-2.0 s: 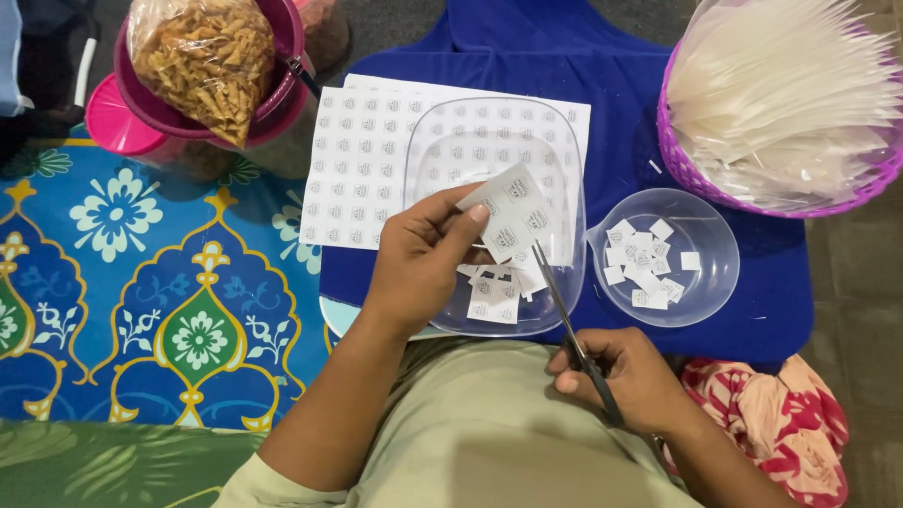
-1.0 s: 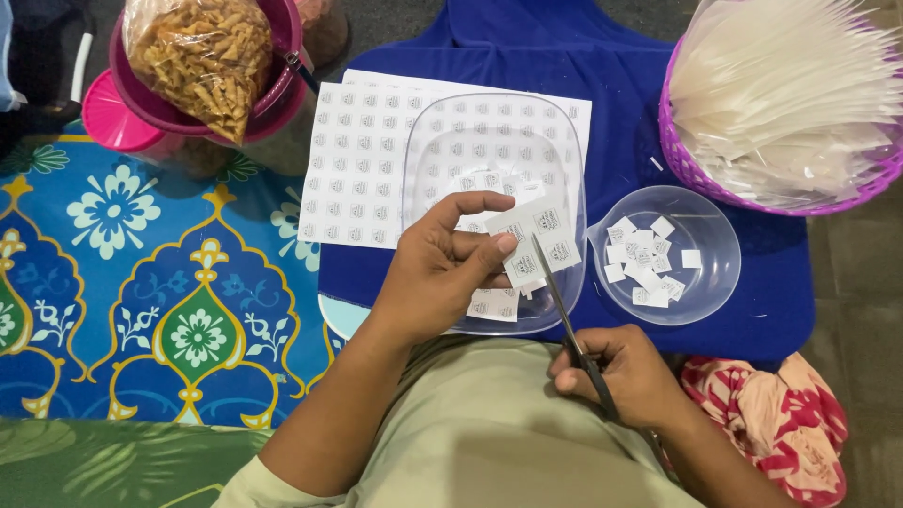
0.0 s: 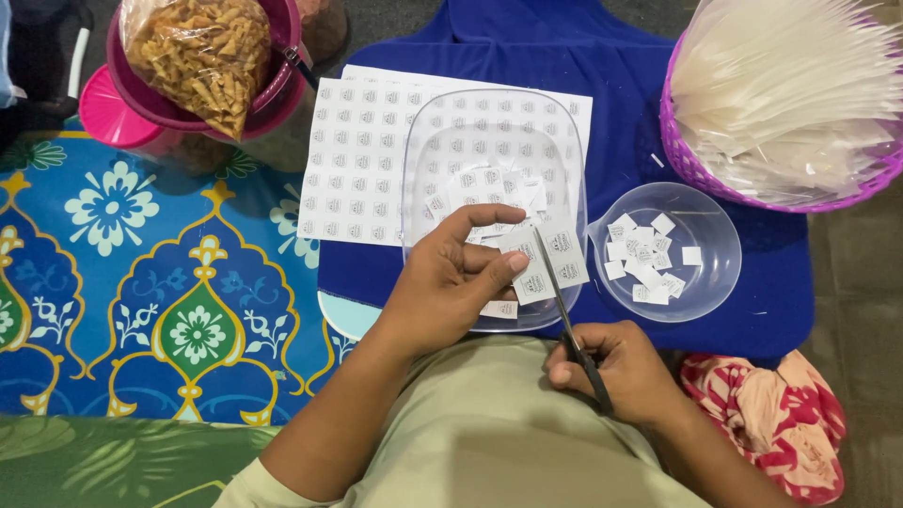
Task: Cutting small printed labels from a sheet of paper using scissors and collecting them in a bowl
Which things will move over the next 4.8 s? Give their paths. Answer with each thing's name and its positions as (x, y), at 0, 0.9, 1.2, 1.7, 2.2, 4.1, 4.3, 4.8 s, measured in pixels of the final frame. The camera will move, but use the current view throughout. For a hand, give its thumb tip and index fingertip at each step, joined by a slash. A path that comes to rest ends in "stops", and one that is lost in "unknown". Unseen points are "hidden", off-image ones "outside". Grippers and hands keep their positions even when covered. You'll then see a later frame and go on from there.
black-handled scissors: (567, 325) (567, 323) (567, 328) (572, 313) (567, 323) (576, 309) (589, 304) (581, 301)
printed label sheet piece: (533, 262) (494, 234) (489, 221) (488, 200) (528, 235) hidden hidden hidden
left hand: (520, 262)/(518, 217) (485, 240)/(475, 226) (481, 238)/(476, 209) (481, 215)/(466, 197) (512, 237)/(486, 195) unknown
right hand: (548, 376)/(553, 374) (553, 372)/(557, 373) (559, 383)/(569, 382) (560, 366)/(566, 368) (555, 376)/(556, 368) (559, 360)/(567, 363) (563, 353)/(572, 357) (557, 351)/(566, 354)

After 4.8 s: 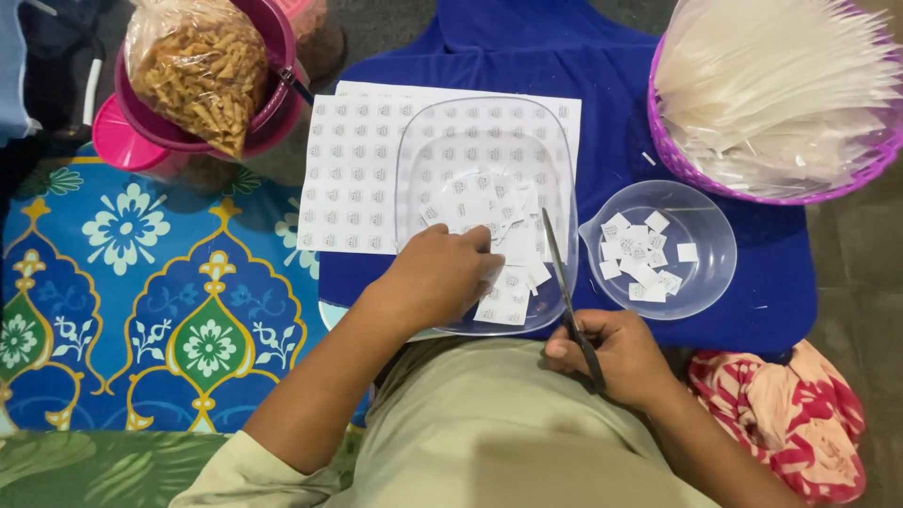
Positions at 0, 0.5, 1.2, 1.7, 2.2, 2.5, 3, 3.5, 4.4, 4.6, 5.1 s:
strip of printed labels: hidden hidden hidden hidden hidden hidden hidden hidden (500, 223) (492, 194) (509, 212)
left hand: (479, 281)/(491, 267) (489, 283)/(497, 267) (492, 295)/(505, 279) (485, 279)/(493, 271) (478, 268)/(492, 237) (483, 271)/(506, 247) (485, 268)/(501, 249) (516, 281)/(527, 259) (471, 222)/(472, 214) (453, 212)/(445, 201) (485, 237)/(458, 225)
right hand: (546, 353)/(556, 355) (543, 352)/(553, 355) (540, 354)/(550, 355) (540, 351)/(550, 352) (540, 350)/(549, 353) (539, 351)/(550, 354) (539, 353)/(551, 354) (541, 352)/(551, 352) (553, 352)/(549, 356) (539, 364)/(538, 361) (532, 358)/(533, 362)

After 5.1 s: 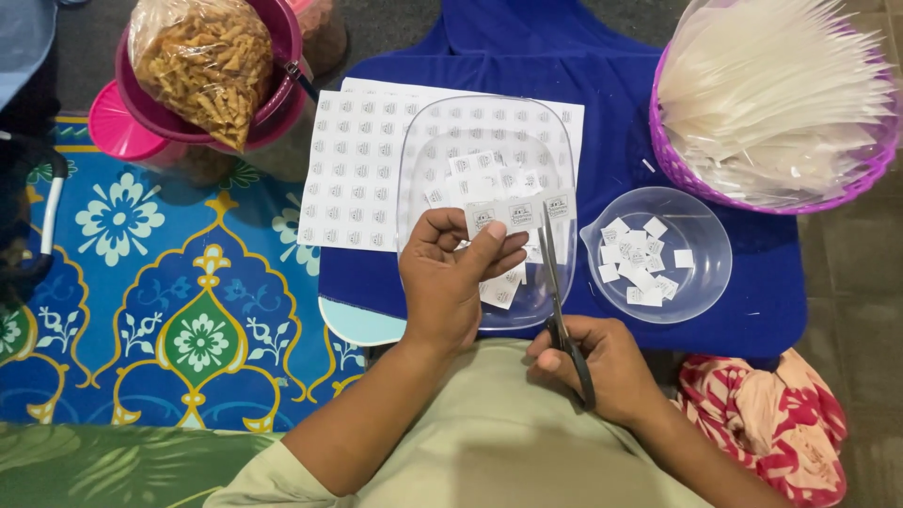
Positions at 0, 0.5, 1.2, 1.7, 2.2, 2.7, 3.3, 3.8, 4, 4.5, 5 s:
black-handled scissors: (557, 308) (555, 308) (537, 325) (543, 322) (541, 317) (570, 304) (570, 306) (609, 275) (608, 275) (551, 315) (545, 328)
strip of printed labels: (519, 213) (520, 222) (477, 206) (510, 237) (500, 241) hidden hidden hidden hidden hidden hidden
square piece of four labels: (499, 288) (499, 288) (499, 288) (499, 288) (499, 288) (499, 278) (507, 322) (551, 314) (545, 318) (478, 213) (505, 231)
left hand: (495, 237)/(468, 224) (497, 243)/(468, 232) (459, 228)/(448, 229) (491, 254)/(479, 259) (494, 260)/(484, 261) (491, 303)/(487, 260) (484, 347)/(494, 338) (529, 359)/(534, 343) (532, 348)/(517, 282) (457, 233)/(462, 247) (487, 255)/(492, 263)
right hand: (536, 359)/(536, 363) (533, 355)/(537, 363) (521, 382)/(526, 375) (522, 380)/(528, 372) (522, 368)/(534, 375) (542, 354)/(543, 363) (543, 352)/(543, 363) (564, 331)/(563, 330) (565, 329)/(572, 332) (536, 393)/(530, 361) (528, 394)/(528, 373)

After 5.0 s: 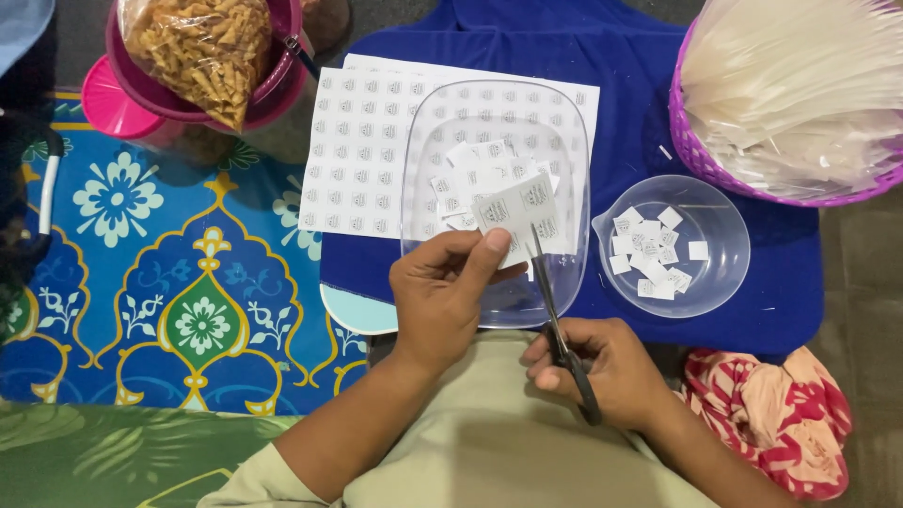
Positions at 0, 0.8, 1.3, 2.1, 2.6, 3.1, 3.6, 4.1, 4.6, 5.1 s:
black-handled scissors: (553, 319) (553, 311) (550, 308) (606, 284) (605, 284) (603, 285) (602, 287) (597, 258) (624, 207) (612, 248)
square piece of four labels: (519, 220) (529, 245) (507, 240) hidden hidden hidden hidden hidden hidden hidden
piece of six printed labels: hidden hidden hidden (488, 182) (493, 190) (494, 190) (497, 201) (517, 253) (553, 221) (540, 263)
left hand: (497, 244)/(502, 252) (508, 265)/(509, 270) (501, 257)/(500, 254) (465, 192)/(475, 167) (473, 211)/(479, 174) (475, 205)/(479, 191) (463, 209)/(492, 178) (486, 262)/(519, 248) (489, 252)/(520, 239) (528, 258)/(520, 243)
right hand: (534, 385)/(535, 364) (535, 376)/(539, 369) (531, 361)/(536, 367) (565, 323)/(562, 328) (563, 320)/(560, 328) (562, 321)/(558, 329) (561, 326)/(561, 335) (559, 303)/(558, 308) (562, 250)/(574, 258) (560, 291)/(575, 294)

